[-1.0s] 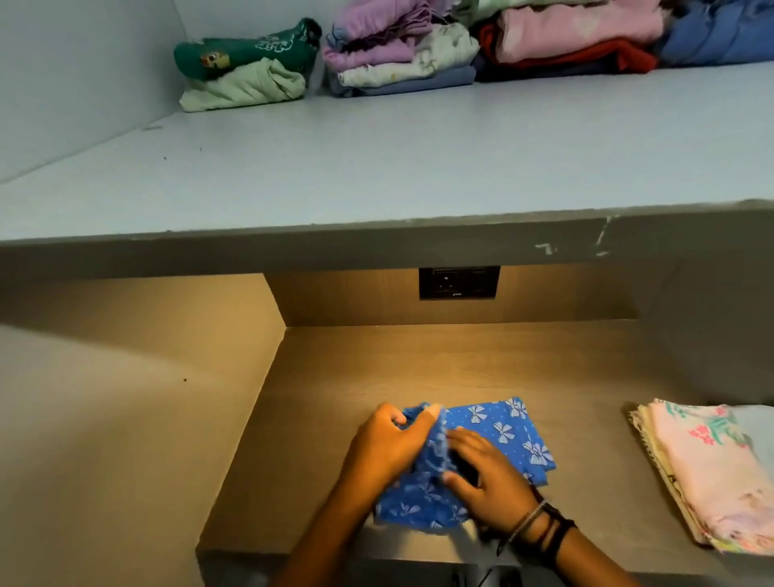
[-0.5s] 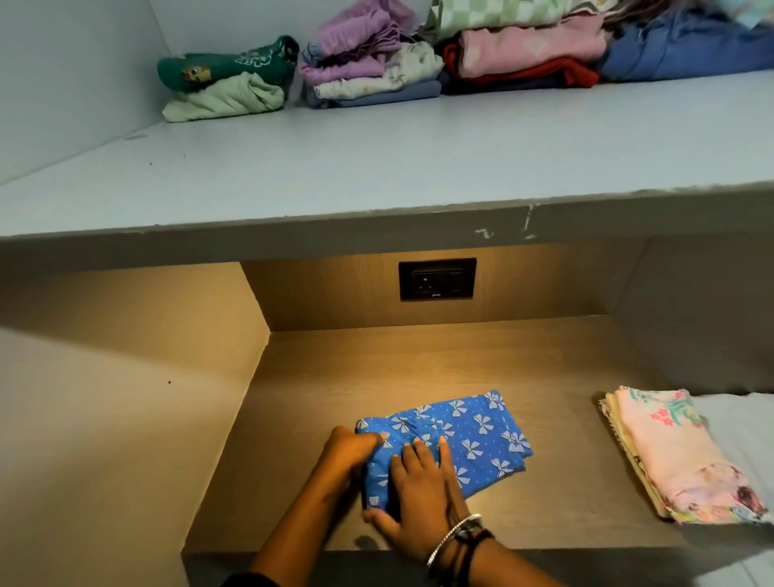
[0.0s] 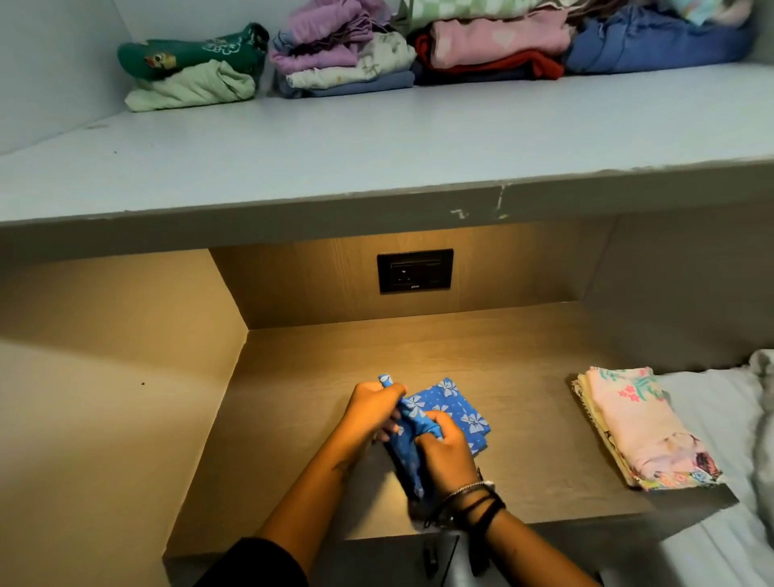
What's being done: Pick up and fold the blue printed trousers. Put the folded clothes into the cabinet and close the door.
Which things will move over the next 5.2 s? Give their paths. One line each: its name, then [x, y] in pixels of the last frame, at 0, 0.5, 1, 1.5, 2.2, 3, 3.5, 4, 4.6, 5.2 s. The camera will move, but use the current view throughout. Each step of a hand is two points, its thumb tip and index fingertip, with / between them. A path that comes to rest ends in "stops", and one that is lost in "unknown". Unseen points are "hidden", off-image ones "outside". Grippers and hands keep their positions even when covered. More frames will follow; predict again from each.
blue bow-print trousers: [435, 426] [447, 428] [458, 428] [542, 408] [650, 427] outside hidden outside hidden hidden
stack of folded pink floral and yellow clothes: [645, 428] [645, 428] [645, 428] [645, 428] [632, 432] outside hidden outside hidden hidden
left hand: [404, 389]/[401, 404] [420, 407]/[399, 418] [451, 413]/[448, 419] [530, 388]/[536, 378] [648, 412]/[616, 420] outside/[656, 575] unknown
right hand: [421, 439]/[412, 428] [473, 421]/[470, 420] [460, 427]/[462, 411] [544, 392]/[524, 391] [659, 405]/[670, 433] outside unknown

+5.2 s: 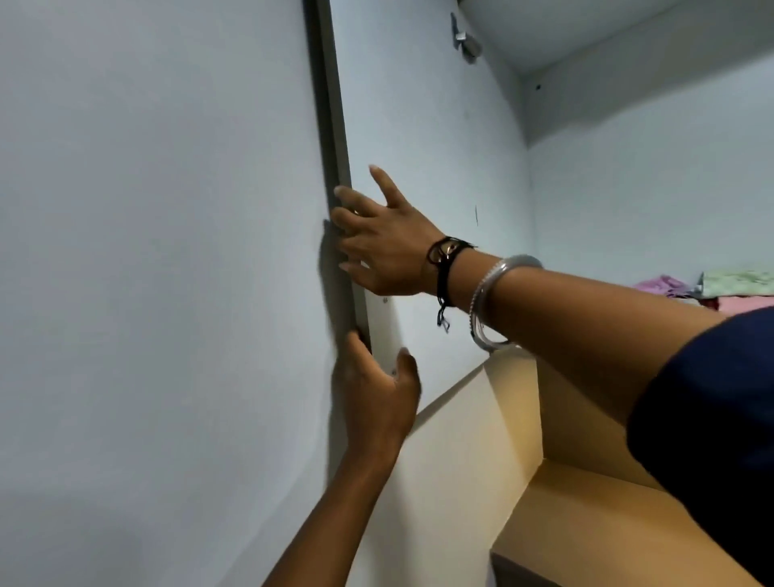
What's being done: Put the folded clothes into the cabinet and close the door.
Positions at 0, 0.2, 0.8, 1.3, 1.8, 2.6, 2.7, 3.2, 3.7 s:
grey-brown cabinet door with black handle: [411, 182] [445, 205] [564, 184] [560, 196] [555, 179] stops
left hand: [403, 347]/[367, 332] [460, 347]/[428, 344] [739, 324]/[651, 279] [708, 337]/[665, 293] outside unknown
right hand: [353, 266]/[368, 256] [394, 236]/[418, 244] [649, 231]/[651, 170] [651, 240]/[659, 185] outside unknown

